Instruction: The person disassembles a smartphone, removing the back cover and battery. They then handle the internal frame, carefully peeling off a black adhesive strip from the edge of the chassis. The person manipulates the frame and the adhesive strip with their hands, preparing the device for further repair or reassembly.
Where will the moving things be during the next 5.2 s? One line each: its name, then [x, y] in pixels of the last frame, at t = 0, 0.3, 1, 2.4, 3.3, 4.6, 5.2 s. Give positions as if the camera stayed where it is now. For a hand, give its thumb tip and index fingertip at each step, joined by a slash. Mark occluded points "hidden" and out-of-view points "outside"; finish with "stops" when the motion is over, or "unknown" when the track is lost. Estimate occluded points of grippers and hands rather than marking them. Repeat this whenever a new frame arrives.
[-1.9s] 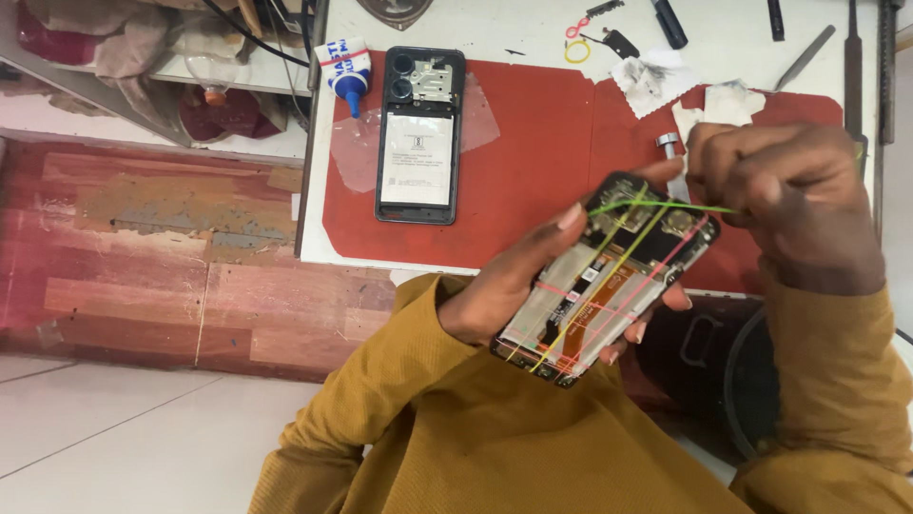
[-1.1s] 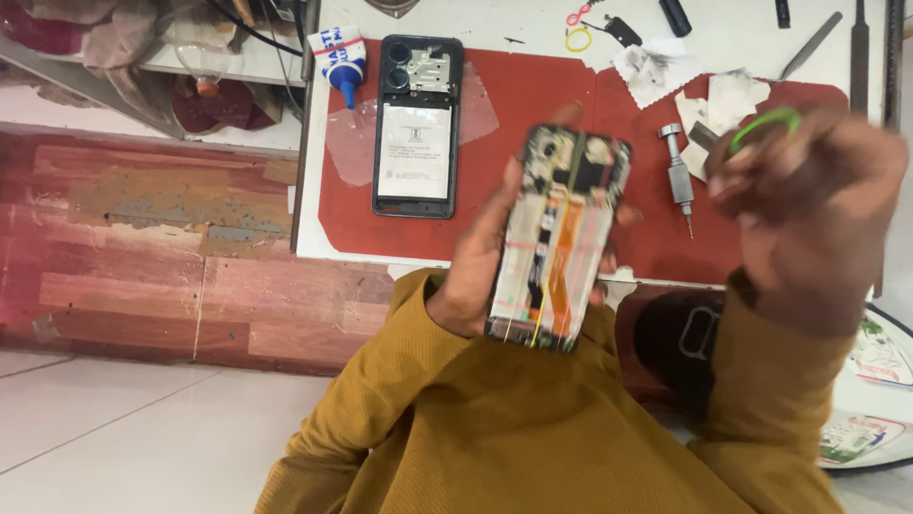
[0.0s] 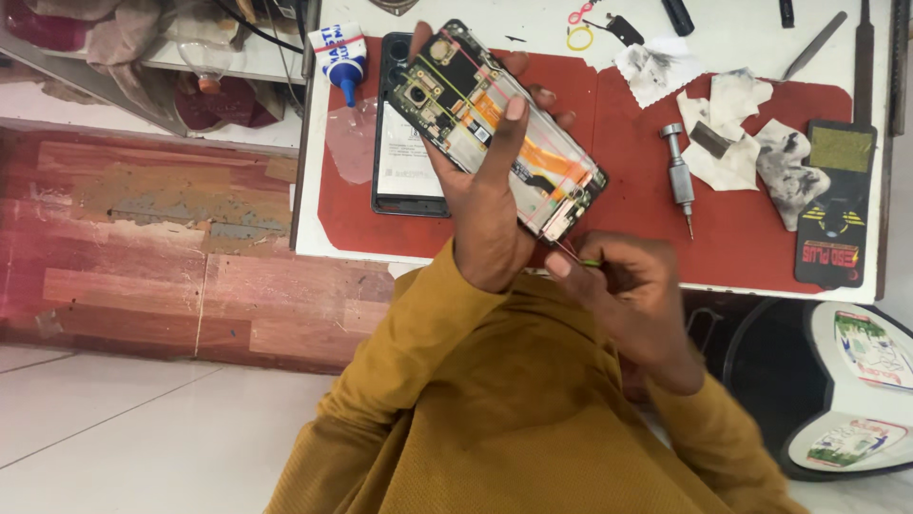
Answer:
smartphone frame with orange flex cable: [498, 133] [469, 119] [506, 138] [504, 159] [562, 195] [556, 174] [499, 152]
green rubber band: [589, 263] [610, 272] [570, 196] [666, 221] [620, 226] [620, 213] [562, 313]
red rubber band: [566, 250] [573, 236] [594, 190] [657, 237] [620, 235] [651, 219] [585, 308]
red rubber band: [478, 94] [439, 85] [496, 97] [599, 144] hidden [598, 230] [568, 322]
yellow rubber band: [459, 97] [434, 78] [488, 75] [493, 123] [592, 187] [567, 182] [552, 320]
left hand: [519, 109]/[446, 45] [472, 87]/[452, 49] [540, 111]/[506, 55] [536, 147]/[498, 47] [568, 216]/[573, 139] [499, 192]/[559, 97] [389, 133]/[453, 55]
right hand: [552, 273]/[582, 301] [584, 275]/[600, 297] [581, 225]/[592, 210] [712, 220]/[661, 257] [641, 242]/[604, 246] [618, 247]/[590, 236] [551, 341]/[555, 341]

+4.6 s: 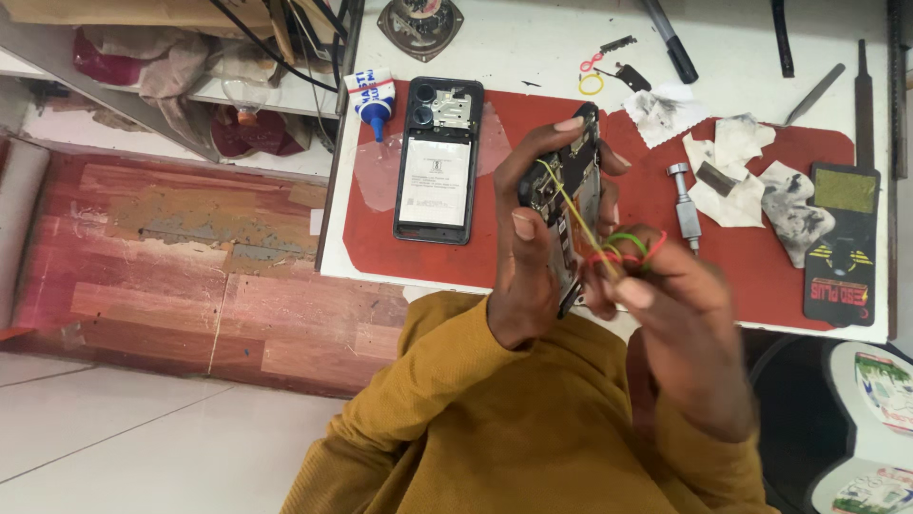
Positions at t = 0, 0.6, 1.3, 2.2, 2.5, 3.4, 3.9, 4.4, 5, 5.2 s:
smartphone frame with orange flex cable: [566, 207] [512, 184] [537, 210] [539, 211] [545, 211] [614, 258] [610, 270] [608, 265] [618, 274] [616, 273]
green rubber band: [625, 244] [570, 336] [603, 37] [608, 49] [586, 58] [598, 65] stops
red rubber band: [653, 250] [591, 332] hidden hidden [587, 68] [606, 70] stops
red rubber band: [605, 258] [575, 345] hidden hidden [587, 68] [602, 63] stops
yellow rubber band: [576, 214] [560, 342] hidden hidden [594, 86] [608, 76] stops
left hand: [515, 222]/[569, 138] [412, 165]/[472, 98] [467, 153]/[522, 112] [465, 153]/[526, 113] [467, 151]/[536, 105] [529, 229]/[631, 181] [523, 206]/[633, 176] [525, 179]/[633, 156] [519, 230]/[638, 195] [516, 241]/[635, 203]
right hand: [623, 275]/[596, 263] [558, 363]/[562, 363] [633, 36]/[624, 35] [607, 82]/[614, 64] [605, 87]/[597, 59] [675, 234]/[720, 212] [689, 233]/[718, 229] [688, 215]/[710, 186] [688, 256]/[719, 250] [687, 286]/[707, 274]

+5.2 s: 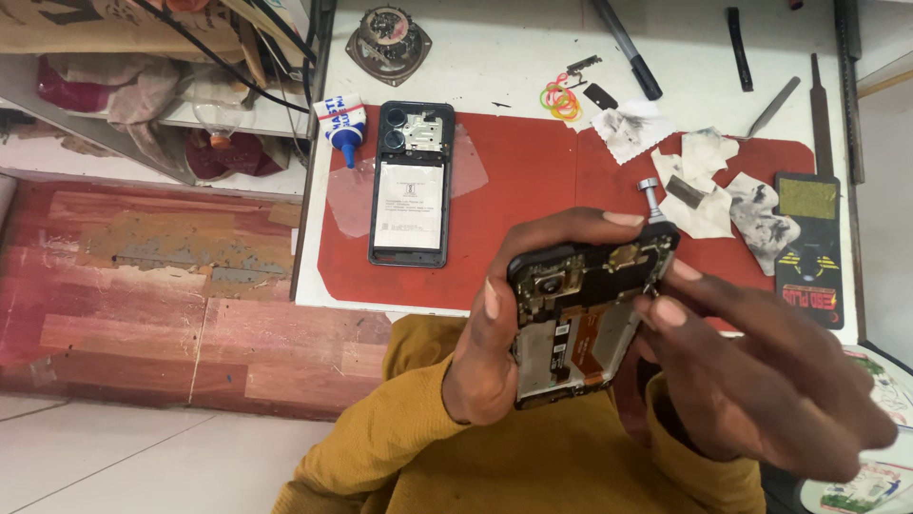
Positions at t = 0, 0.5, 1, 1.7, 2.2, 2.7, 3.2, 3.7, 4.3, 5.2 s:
smartphone frame with orange flex cable: [582, 314] [585, 321] [564, 288] [566, 302] [566, 304] [573, 305] [565, 293] [565, 283] [553, 273] [596, 211]
left hand: [479, 286]/[601, 239] [481, 273]/[608, 235] [481, 210]/[583, 187] [481, 213]/[579, 190] [487, 209]/[578, 182] [503, 252]/[584, 210] [502, 226]/[576, 188] [508, 212]/[576, 173] [484, 189]/[568, 156] [491, 225]/[483, 186]
right hand: [657, 318]/[675, 307] [685, 311]/[699, 296] [636, 237]/[650, 222] [615, 299]/[640, 270] [604, 306]/[629, 270] [636, 261]/[643, 227] [642, 233]/[631, 214] [622, 218]/[609, 201] [627, 202]/[598, 195] [658, 157]/[647, 151]

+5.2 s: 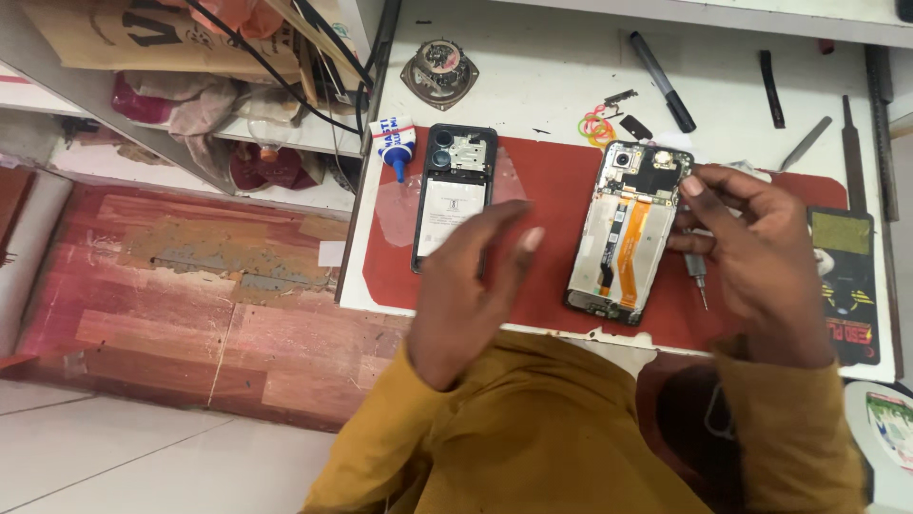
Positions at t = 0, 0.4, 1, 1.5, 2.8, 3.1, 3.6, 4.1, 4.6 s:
smartphone frame with orange flex cable: [628, 233] [601, 222] [607, 230] [608, 246] [552, 238] stops
left hand: [533, 240]/[525, 204] [469, 270]/[460, 183] [566, 267]/[572, 223] [613, 251]/[614, 211] [537, 226]/[530, 207] [534, 228]/[525, 208] [532, 231]/[532, 208] stops
right hand: [690, 185]/[679, 179] [647, 168]/[634, 164] [624, 233]/[655, 159] [605, 269]/[667, 188] [550, 277]/[573, 223] [550, 276]/[571, 228] stops

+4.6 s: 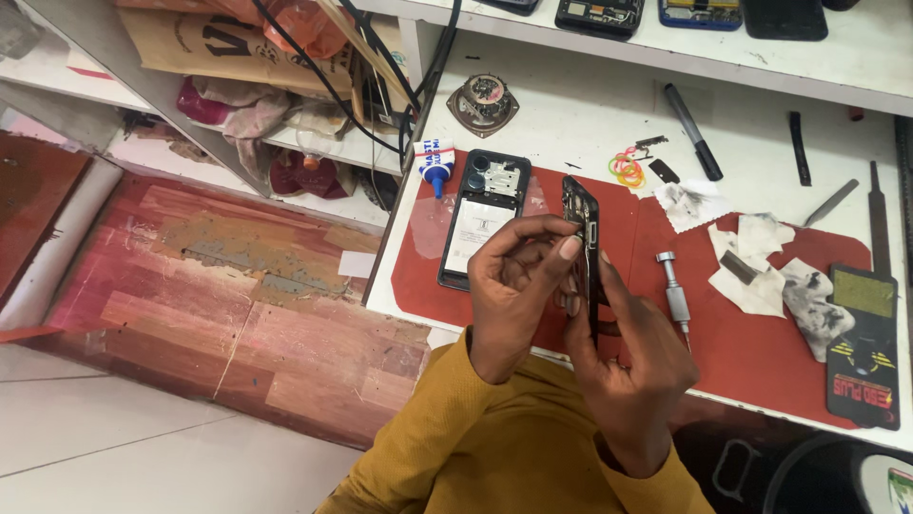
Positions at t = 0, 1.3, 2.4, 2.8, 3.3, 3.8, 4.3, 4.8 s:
smartphone frame with orange flex cable: [583, 257] [590, 257] [613, 258] [597, 275] [580, 278] [569, 276] [559, 282] [562, 285]
left hand: [571, 246]/[572, 227] [579, 236]/[575, 221] [569, 259]/[575, 246] [537, 242]/[546, 236] [502, 250]/[493, 238] [566, 258]/[561, 242] [566, 258]/[561, 240] [557, 269]/[568, 243]
right hand: [581, 301]/[607, 256] [586, 296]/[612, 253] [610, 279]/[643, 239] [604, 294]/[629, 251] [591, 294]/[613, 253] [576, 301]/[601, 257] [566, 306]/[592, 262] [563, 308]/[590, 267]

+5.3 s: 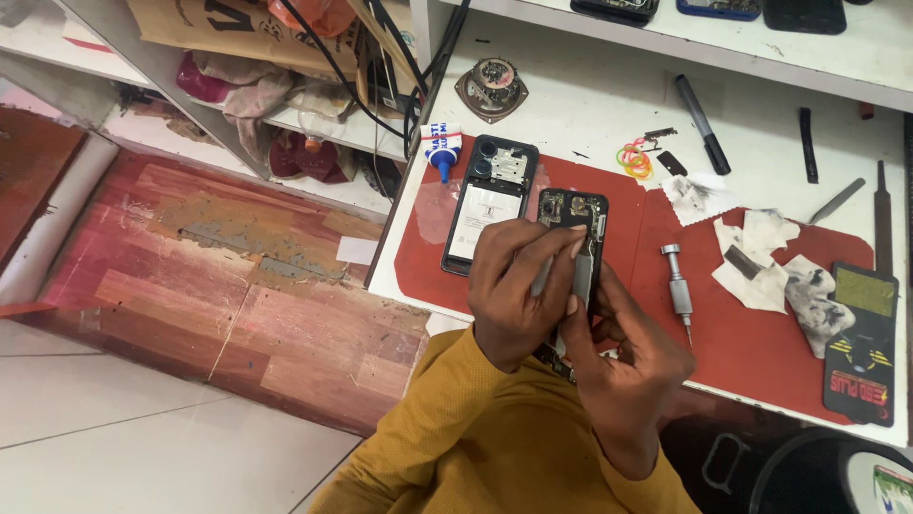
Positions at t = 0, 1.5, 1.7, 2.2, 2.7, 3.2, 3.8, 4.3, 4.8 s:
smartphone frame with orange flex cable: [572, 277] [691, 259] [696, 262] [677, 269] [673, 256] [620, 232] outside hidden hidden
left hand: [572, 243]/[570, 229] [590, 268]/[593, 253] [607, 269]/[602, 259] [603, 255]/[598, 257] [587, 260]/[594, 253] [576, 282]/[575, 253] outside [70, 225]/[37, 239] [100, 229]/[74, 237]
right hand: [573, 295]/[603, 255] [717, 277]/[730, 231] [723, 280]/[736, 232] [704, 291]/[719, 243] [700, 280]/[708, 229] [648, 253]/[652, 203] [606, 274]/[620, 247] [562, 250]/[570, 244] [573, 204]/[563, 210]

